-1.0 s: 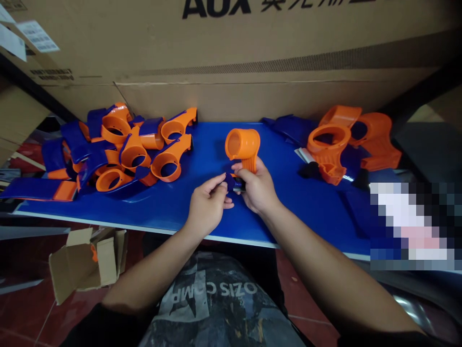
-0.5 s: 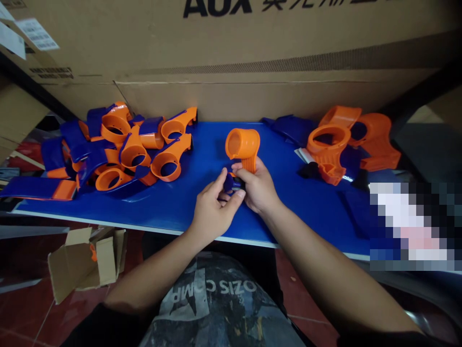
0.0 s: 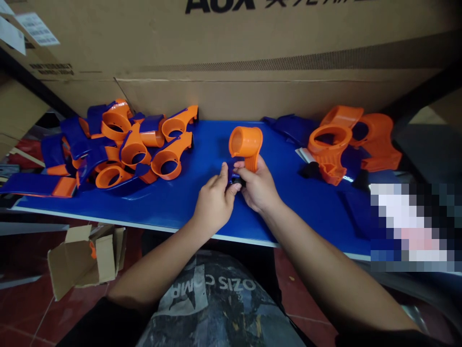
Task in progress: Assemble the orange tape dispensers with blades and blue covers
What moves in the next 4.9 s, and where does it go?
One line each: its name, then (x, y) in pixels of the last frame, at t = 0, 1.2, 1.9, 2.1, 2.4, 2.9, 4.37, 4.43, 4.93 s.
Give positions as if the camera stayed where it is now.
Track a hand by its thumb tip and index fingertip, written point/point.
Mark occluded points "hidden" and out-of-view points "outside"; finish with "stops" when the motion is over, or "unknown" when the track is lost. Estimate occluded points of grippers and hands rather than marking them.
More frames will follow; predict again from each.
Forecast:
left hand: (238, 185)/(227, 161) (232, 184)/(228, 171) (231, 183)/(232, 176) (232, 184)/(233, 178) (237, 189)/(233, 169) (236, 191)/(234, 169) (243, 185)/(242, 172) (244, 184)/(242, 171) (235, 182)/(231, 168)
right hand: (235, 169)/(242, 157) (234, 166)/(240, 158) (236, 165)/(240, 159) (236, 164)/(240, 159) (246, 150)/(239, 156) (243, 153)/(239, 156) (252, 154)/(245, 154) (250, 155)/(245, 154) (233, 165)/(240, 156)

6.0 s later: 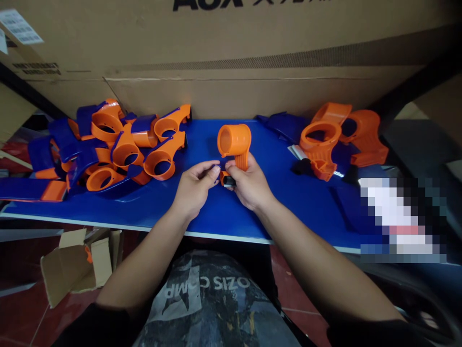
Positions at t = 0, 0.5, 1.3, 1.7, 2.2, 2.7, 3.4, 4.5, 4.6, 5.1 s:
small blue blade guard: (217, 173) (222, 170) (226, 178) (208, 172) (210, 173) (214, 172) (218, 175) (220, 172) stops
left hand: (220, 166)/(221, 161) (225, 161)/(218, 170) (236, 178)/(229, 175) (216, 168)/(214, 160) (219, 172)/(216, 163) (224, 172)/(221, 162) (224, 181)/(219, 163) stops

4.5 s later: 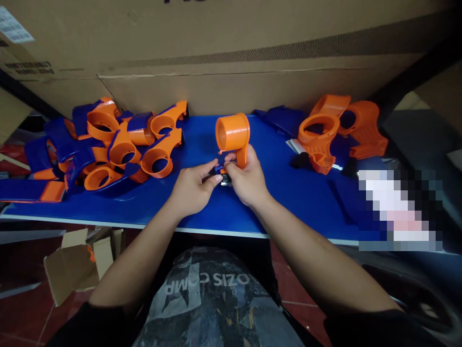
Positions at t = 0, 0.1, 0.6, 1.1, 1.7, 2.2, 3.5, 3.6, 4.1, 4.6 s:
orange tape dispenser body: (235, 144) (235, 144) (235, 143) (234, 145) (236, 145) (236, 145) (222, 152) stops
small blue blade guard: (218, 168) (218, 167) (218, 166) (220, 167) (226, 174) (226, 175) (222, 178) (222, 177) (208, 171) (210, 175)
left hand: (221, 176)/(220, 158) (220, 175)/(219, 158) (219, 175)/(218, 158) (220, 177)/(223, 159) (221, 179)/(231, 161) (220, 180)/(232, 164) (222, 184)/(219, 177) (221, 181)/(218, 175) (210, 173)/(212, 166) (214, 177)/(219, 179)
right hand: (226, 163)/(230, 150) (225, 163)/(230, 149) (226, 163)/(230, 148) (225, 163)/(230, 150) (226, 160)/(233, 154) (226, 160)/(233, 153) (222, 172)/(223, 158) stops

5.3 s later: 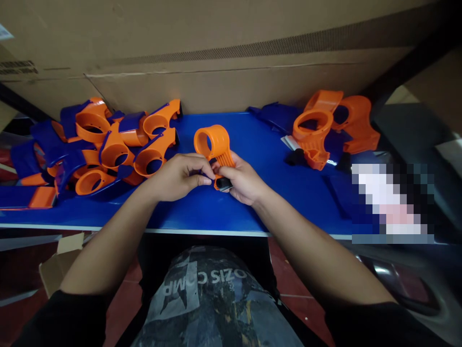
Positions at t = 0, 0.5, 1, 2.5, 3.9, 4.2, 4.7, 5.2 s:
orange tape dispenser body: (217, 150) (220, 148) (218, 150) (222, 149) (225, 145) (221, 148) (226, 146) (225, 145)
small blue blade guard: (210, 173) (213, 171) (218, 179) (214, 178) (210, 181) stops
left hand: (213, 181)/(213, 182) (220, 179)/(219, 163) (219, 179)/(221, 171) (219, 171)/(212, 172) (223, 180)/(213, 176) (225, 184)/(218, 170) (227, 183)/(215, 172) (227, 181)/(212, 179)
right hand: (216, 170)/(217, 157) (218, 167)/(219, 154) (215, 168)/(217, 155) (218, 166)/(221, 155) (223, 159)/(225, 148) (224, 158)/(223, 150) (225, 157)/(225, 149) (216, 163)/(224, 152)

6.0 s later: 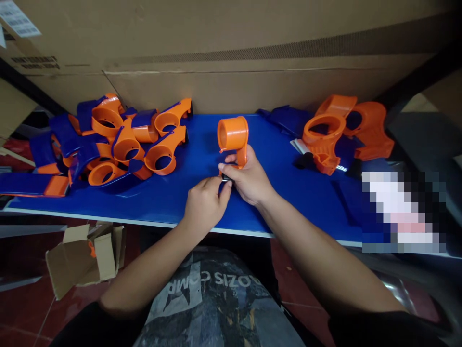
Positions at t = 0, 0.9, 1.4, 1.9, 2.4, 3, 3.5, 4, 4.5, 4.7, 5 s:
orange tape dispenser body: (235, 145) (235, 142) (238, 142) (241, 140) (245, 138) (244, 138) (247, 137) (247, 138) (246, 139) (245, 141) (242, 142)
small blue blade guard: hidden (216, 175) (215, 172) (217, 172) (221, 171) (222, 170) (222, 172) (227, 169) (228, 169) (231, 170) (232, 170)
left hand: (230, 183)/(226, 182) (211, 171)/(211, 170) (219, 172)/(212, 170) (219, 166)/(215, 164) (220, 167)/(215, 165) (221, 165)/(217, 170) (222, 166)/(216, 165) (224, 171)/(224, 164) (232, 179)/(232, 163) (236, 187)/(236, 165) (232, 189)/(226, 165)
right hand: (220, 167)/(233, 151) (222, 163)/(233, 150) (225, 159)/(235, 148) (226, 160)/(236, 150) (228, 159)/(237, 148) (227, 161)/(236, 147) (229, 160)/(238, 146) (230, 160)/(237, 146) (247, 144)/(239, 145) stops

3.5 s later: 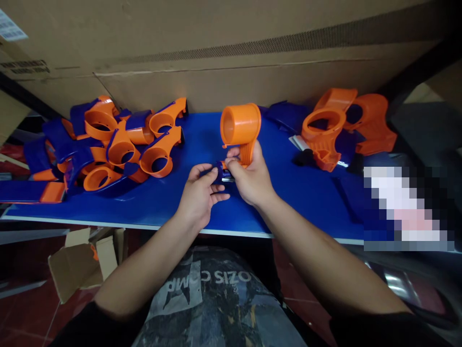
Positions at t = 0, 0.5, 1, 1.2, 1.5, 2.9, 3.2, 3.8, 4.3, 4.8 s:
orange tape dispenser body: (243, 136) (242, 136) (242, 137) (241, 139) (238, 141) hidden (230, 128) (242, 160) (232, 144) (234, 142)
small blue blade guard: (219, 173) (223, 169) (225, 169) (227, 170) (229, 170) hidden hidden hidden hidden hidden
large blue plastic cover: (283, 113) (283, 113) (283, 113) (283, 113) (283, 113) (283, 113) (291, 113) (280, 118) (199, 137) (201, 167)
left hand: (218, 166)/(213, 166) (220, 171)/(220, 165) (229, 179)/(228, 163) (234, 187)/(232, 165) (229, 189)/(222, 165) (294, 143)/(296, 140) (270, 130)/(294, 108) (269, 127)/(287, 110) (210, 149)/(200, 146) (212, 179)/(206, 165)
right hand: (225, 160)/(233, 145) (226, 159)/(234, 145) (243, 143)/(236, 144) stops

